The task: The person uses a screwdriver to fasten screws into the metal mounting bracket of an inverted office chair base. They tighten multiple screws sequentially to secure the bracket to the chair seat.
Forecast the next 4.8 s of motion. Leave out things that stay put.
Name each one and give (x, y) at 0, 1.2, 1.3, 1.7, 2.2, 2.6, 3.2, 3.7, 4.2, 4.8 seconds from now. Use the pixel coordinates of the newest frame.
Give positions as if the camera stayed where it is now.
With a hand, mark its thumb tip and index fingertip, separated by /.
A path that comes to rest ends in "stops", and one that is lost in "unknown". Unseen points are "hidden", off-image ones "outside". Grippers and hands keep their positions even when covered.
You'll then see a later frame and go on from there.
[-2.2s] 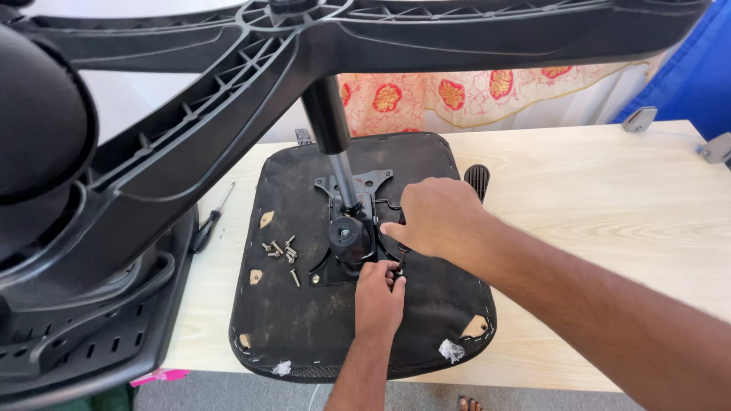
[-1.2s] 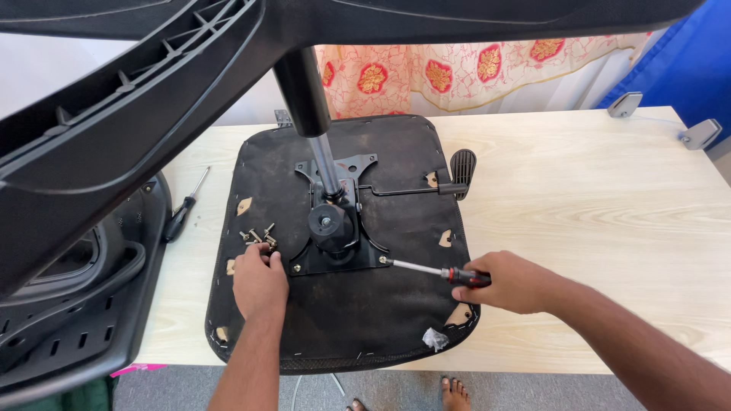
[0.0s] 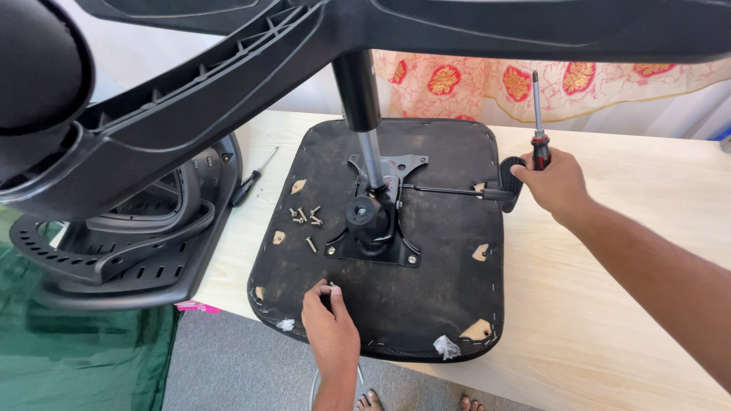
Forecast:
red and black screwdriver: (539, 135) (525, 195) (528, 196) (518, 199) (535, 219) (533, 248) (541, 257) (523, 259) (509, 263) (563, 269)
short metal screw: (331, 285) (377, 293) (383, 287) (386, 289) (327, 249) (334, 232) stops
long metal screw: (311, 244) (311, 244) (311, 244) (311, 244) (311, 244) (311, 244) (322, 261) (408, 297) (478, 314) (494, 321)
left hand: (335, 288)/(332, 292) (381, 301)/(375, 298) (388, 296)/(384, 294) (391, 296)/(384, 296) (332, 253)/(324, 252) (327, 239)/(317, 231) (322, 252)/(318, 248) (410, 290)/(409, 281) (480, 319)/(477, 305) (497, 328)/(493, 317)
right hand: (513, 170)/(527, 172) (502, 203)/(505, 209) (500, 209)/(501, 211) (492, 208)/(497, 214) (513, 232)/(510, 246) (514, 260)/(518, 281) (519, 265)/(527, 286) (517, 282)/(509, 279) (527, 278)/(536, 262) (594, 238)/(572, 241)

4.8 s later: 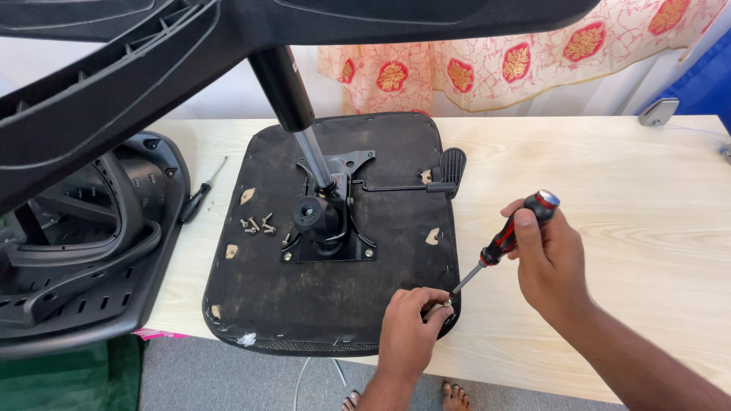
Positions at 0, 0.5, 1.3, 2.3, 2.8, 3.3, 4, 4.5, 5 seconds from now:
red and black screwdriver: (500, 244) (478, 257) (485, 261) (485, 262) (478, 260) (465, 269) (468, 266) (483, 279) (470, 286)
left hand: (451, 309)/(447, 300) (452, 315)/(446, 305) (454, 315)/(446, 308) (456, 316)/(449, 309) (455, 315)/(447, 308) (455, 320)/(451, 309) (454, 317)/(450, 306) (456, 320)/(451, 308) (452, 321)/(450, 316)
right hand: (522, 211)/(507, 217) (486, 233)/(480, 234) (494, 237)/(488, 237) (492, 238)/(486, 239) (465, 248)/(468, 251) (478, 261)/(446, 248) (463, 274)/(450, 241) (452, 276)/(465, 254) (436, 286)/(450, 260)

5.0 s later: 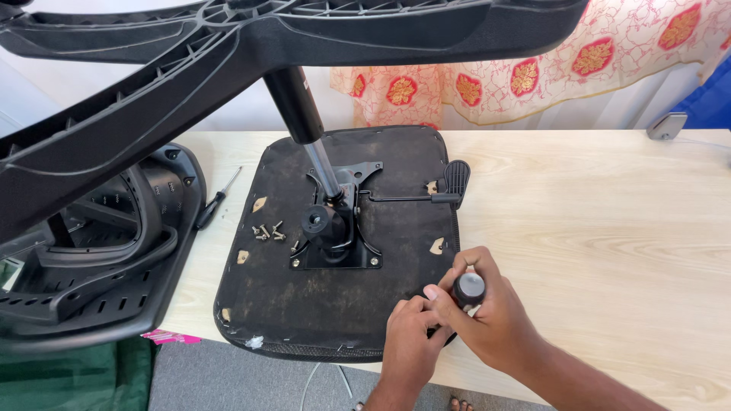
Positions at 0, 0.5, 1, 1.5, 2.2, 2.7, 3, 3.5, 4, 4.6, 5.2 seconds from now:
red and black screwdriver: (467, 293) (464, 285) (457, 287) (460, 292) (450, 274) (456, 282) (450, 282) (462, 283) (445, 272) (462, 286) (449, 279)
right hand: (434, 293)/(448, 268) (437, 288)/(456, 266) (429, 289)/(449, 268) (427, 288)/(444, 269) (449, 280)/(432, 243) (454, 293)/(430, 249) (425, 289)/(445, 262) (426, 282)/(438, 267) (429, 278)/(436, 253) (429, 287)/(446, 265) (427, 288)/(426, 251)

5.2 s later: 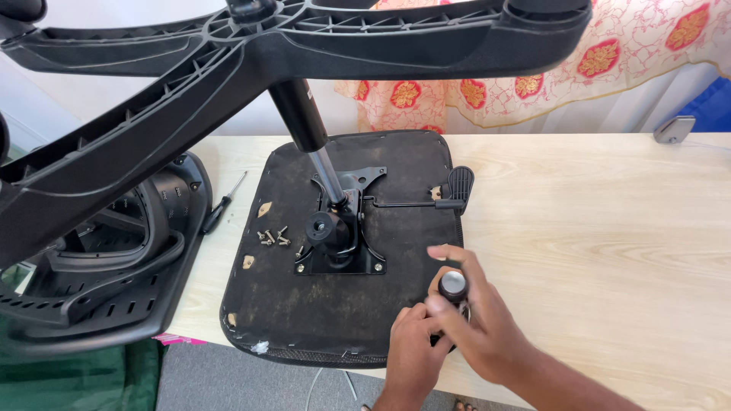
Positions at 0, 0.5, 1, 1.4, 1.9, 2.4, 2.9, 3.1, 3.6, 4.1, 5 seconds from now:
right hand: (431, 299)/(430, 261) (429, 300)/(426, 270) (431, 286)/(442, 270) (422, 293)/(431, 266) (427, 291)/(435, 267) (420, 292)/(425, 268) (425, 291)/(430, 263) (429, 297)/(423, 260) (432, 290)/(422, 253) (443, 283)/(421, 248) (442, 285)/(436, 258)

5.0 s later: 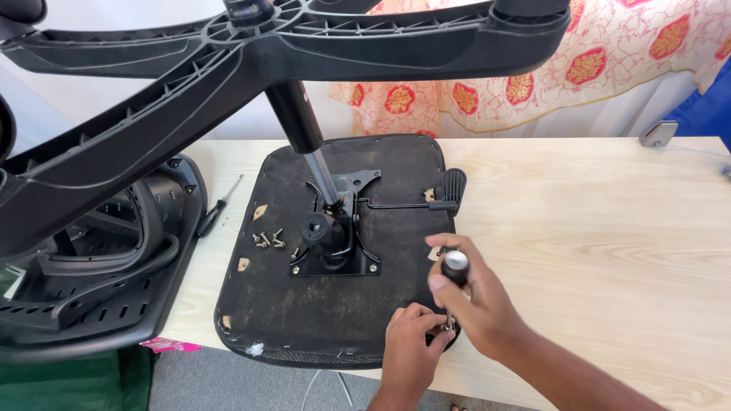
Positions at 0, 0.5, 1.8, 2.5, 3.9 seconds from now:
red and black screwdriver: (455, 276) (449, 275) (457, 276) (433, 276) (446, 271)
right hand: (435, 282)/(429, 256) (430, 286)/(427, 253) (427, 271)/(437, 261) (433, 287)/(414, 256) (432, 277)/(423, 252)

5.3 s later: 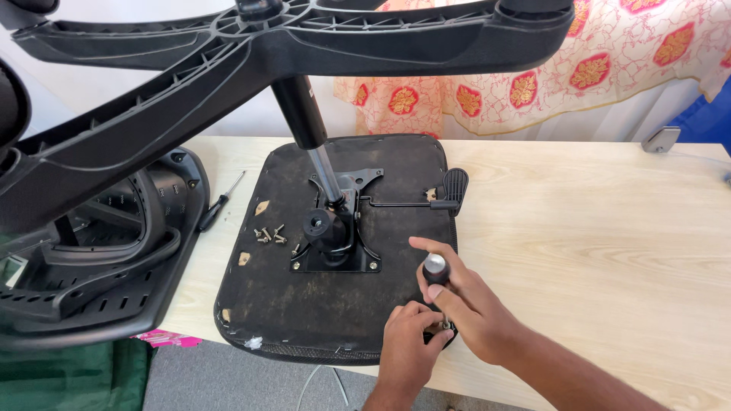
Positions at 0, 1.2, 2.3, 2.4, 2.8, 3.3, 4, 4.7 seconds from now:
right hand: (430, 287)/(414, 251) (416, 284)/(418, 257) (416, 287)/(431, 261) (434, 282)/(419, 250) (417, 287)/(431, 257) (418, 283)/(430, 264) (427, 292)/(410, 264) (411, 293)/(424, 274)

